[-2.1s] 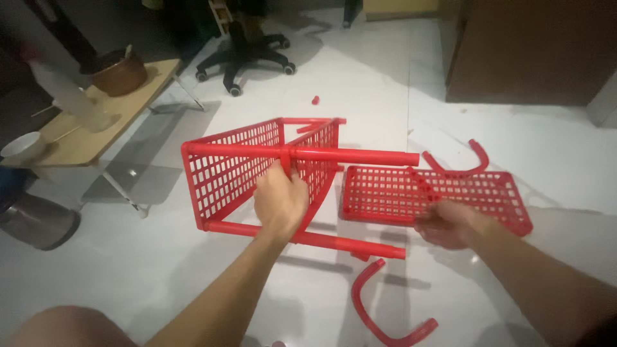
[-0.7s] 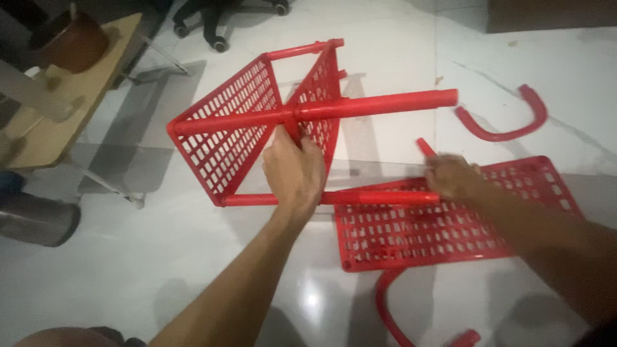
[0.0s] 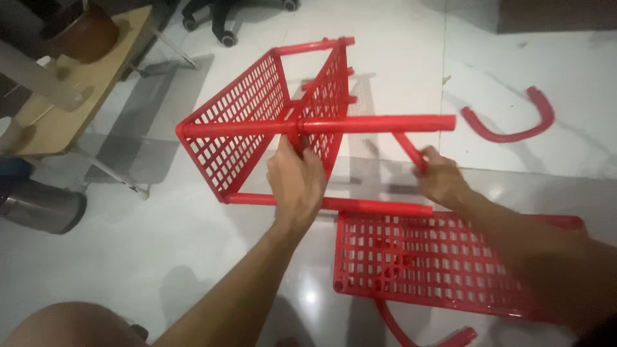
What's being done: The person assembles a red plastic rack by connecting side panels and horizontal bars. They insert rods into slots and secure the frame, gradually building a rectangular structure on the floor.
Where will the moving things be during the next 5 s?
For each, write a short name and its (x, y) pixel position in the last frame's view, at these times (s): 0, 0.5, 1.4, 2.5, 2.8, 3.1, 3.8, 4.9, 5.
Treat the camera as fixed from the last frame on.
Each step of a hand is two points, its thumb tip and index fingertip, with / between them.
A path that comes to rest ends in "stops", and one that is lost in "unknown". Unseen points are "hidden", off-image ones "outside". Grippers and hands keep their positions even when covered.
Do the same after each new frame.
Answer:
red plastic rack frame: (287, 140) (275, 170) (331, 181) (296, 189) (308, 193) (247, 144) (272, 155) (262, 148) (257, 150)
straight red plastic rod: (416, 157) (402, 119) (419, 156) (400, 140) (414, 129) (439, 108) (435, 106) (470, 109) (468, 110)
left hand: (305, 147)/(300, 145) (272, 178)/(279, 174) (316, 267)/(330, 238) outside (298, 26)/outside (326, 121)/(270, 71) (361, 171)/(312, 130) (346, 143)/(285, 123) (344, 142)/(287, 116)
right hand: (419, 175)/(425, 162) (407, 127)/(404, 101) (403, 132)/(399, 141) (383, 178)/(400, 144) (388, 182)/(396, 144) (395, 151)/(422, 88) (404, 130)/(391, 77) (357, 142)/(356, 104) (356, 147)/(353, 105)

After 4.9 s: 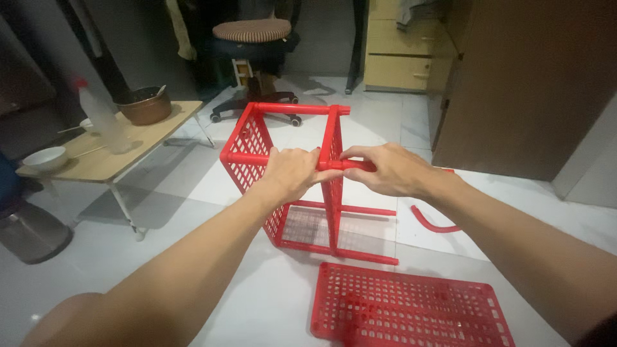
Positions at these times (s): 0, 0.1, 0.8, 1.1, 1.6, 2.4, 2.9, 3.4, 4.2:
red plastic rack frame: (294, 178) (291, 179) (289, 182) (291, 181) (290, 181) (284, 181) (280, 182) (267, 177) (275, 168)
straight red plastic rod: (395, 170) (394, 169) (394, 178) (390, 179) (385, 186) (378, 207) (374, 212) (363, 194) (366, 178)
left hand: (340, 180)/(308, 169) (339, 179)/(309, 166) (335, 199)/(307, 181) (334, 199)/(307, 182) (334, 204)/(304, 185) (328, 221)/(307, 206) (328, 229)/(301, 215) (311, 208)/(291, 177) (333, 188)/(338, 171)
right hand: (347, 173)/(347, 162) (347, 174)/(346, 161) (340, 185)/(346, 176) (340, 183)/(345, 177) (334, 182)/(345, 200) (326, 203)/(332, 206) (328, 222)/(344, 208) (389, 178)/(387, 208) (469, 294)/(460, 312)

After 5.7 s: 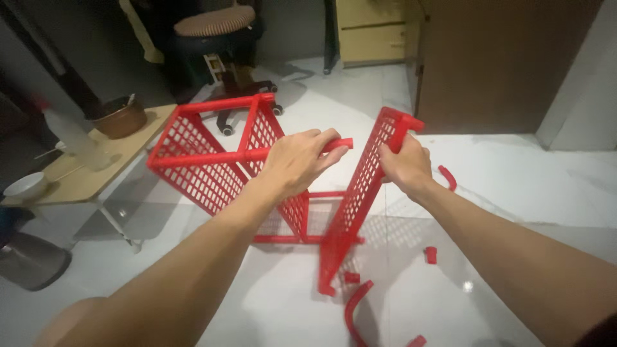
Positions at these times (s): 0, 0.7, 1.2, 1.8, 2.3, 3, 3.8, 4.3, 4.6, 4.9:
red plastic rack frame: (241, 169) (234, 179) (233, 186) (229, 189) (237, 189) (235, 196) (232, 195) (230, 196) (232, 194) (237, 198)
red perforated shelf panel: (366, 193) (353, 151) (339, 164) (335, 164) (340, 168) (343, 176) (337, 182) (334, 180) (334, 178) (343, 175)
straight red plastic rod: (301, 150) (281, 138) (279, 133) (274, 131) (285, 134) (288, 143) (288, 147) (287, 147) (282, 138) (278, 115)
left hand: (346, 150)/(336, 140) (322, 132)/(323, 125) (324, 123)/(324, 117) (320, 125)/(312, 120) (307, 132)/(306, 132) (313, 147)/(304, 148) (314, 147)/(309, 145) (320, 147)/(311, 146) (321, 137)/(310, 129) (315, 116)/(308, 93)
right hand: (384, 147)/(386, 147) (351, 115)/(361, 113) (337, 141)/(344, 136) (336, 146)/(344, 142) (339, 152)/(350, 151) (343, 161)/(353, 159) (339, 166)/(349, 163) (336, 170)/(348, 163) (349, 204)/(360, 174) (366, 217)/(371, 222)

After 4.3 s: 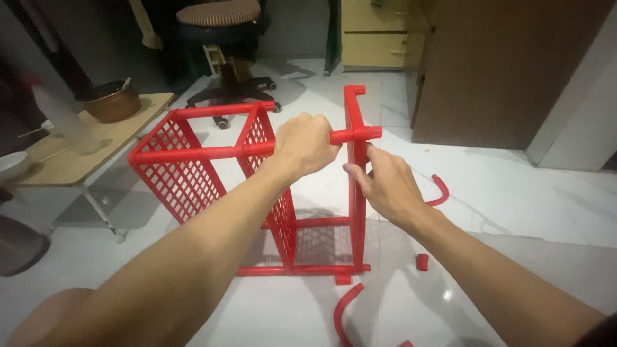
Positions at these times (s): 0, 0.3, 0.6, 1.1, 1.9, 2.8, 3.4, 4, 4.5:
red plastic rack frame: (238, 188) (241, 186) (246, 190) (242, 185) (269, 183) (274, 212) (272, 207) (273, 203) (273, 202)
red perforated shelf panel: (357, 178) (358, 176) (364, 174) (351, 159) (364, 172) (369, 194) (356, 171) (354, 163) (358, 166)
straight red plastic rod: (299, 143) (296, 133) (294, 109) (270, 77) (314, 74) (329, 126) (303, 111) (294, 109) (304, 108)
left hand: (333, 145)/(323, 143) (335, 136)/(324, 127) (332, 114)/(326, 90) (310, 178)/(304, 129) (333, 292)/(343, 283) (344, 241)/(349, 234) (339, 207)/(340, 201) (337, 199)/(337, 187) (343, 200)/(339, 190)
right hand: (348, 169)/(360, 164) (357, 205)/(368, 176) (371, 219)/(374, 224) (358, 196)/(363, 202) (354, 183)/(358, 196) (358, 186)/(357, 187) (348, 188)/(354, 185) (351, 181)/(352, 195) (355, 179)/(355, 194)

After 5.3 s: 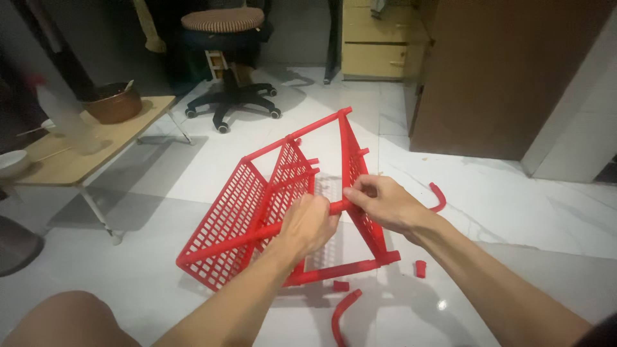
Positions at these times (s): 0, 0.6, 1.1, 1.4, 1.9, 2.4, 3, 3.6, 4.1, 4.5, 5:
red plastic rack frame: (270, 212) (270, 217) (264, 219) (268, 216) (271, 213) (269, 215) (266, 215) (268, 217) (263, 226) stops
red perforated shelf panel: (360, 188) (362, 189) (346, 174) (348, 169) (353, 172) (353, 175) (346, 174) (341, 167) (330, 161) (330, 165) (325, 163)
straight red plastic rod: (314, 126) (314, 127) (291, 124) (293, 124) (300, 124) (296, 124) (296, 126) (285, 123) (270, 125) (271, 126) (259, 122)
left hand: (336, 212)/(324, 217) (334, 224)/(326, 226) (326, 225)/(314, 232) (333, 220)/(325, 227) (335, 222)/(324, 228) (331, 220)/(322, 223) (323, 211)/(318, 221) (329, 216)/(324, 222) (324, 219)/(320, 226) (329, 220)/(323, 229) (312, 205)/(307, 219)
right hand: (348, 191)/(356, 209) (352, 193)/(358, 208) (332, 199)/(341, 208) (342, 196)/(350, 203) (344, 198)/(353, 204) (343, 186)/(348, 196) (339, 203)/(344, 205) (341, 203)/(344, 201) (331, 201)/(334, 196) (337, 207)/(341, 207) (376, 193)/(385, 164)

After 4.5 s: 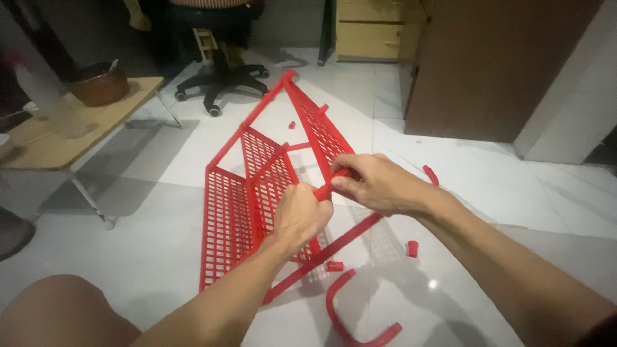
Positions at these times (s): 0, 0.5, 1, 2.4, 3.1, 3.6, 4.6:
red plastic rack frame: (255, 204) (257, 204) (294, 208) (314, 204) (323, 202) (318, 205) (332, 207)
red perforated shelf panel: (326, 142) (321, 140) (312, 104) (259, 108) (252, 116) (260, 115) (274, 119)
straight red plastic rod: (265, 102) (253, 98) (240, 98) hidden hidden hidden hidden
left hand: (325, 197)/(319, 207) (308, 183)/(303, 197) (309, 145)/(308, 161) (299, 109)/(301, 103) (287, 125)/(286, 115) (290, 137)/(295, 116) (307, 136)/(310, 132)
right hand: (333, 184)/(337, 184) (372, 170)/(381, 141) (389, 145)/(367, 157) (333, 105)/(318, 120) (309, 117)/(303, 125) (316, 143)/(315, 155) (333, 135)/(335, 141)

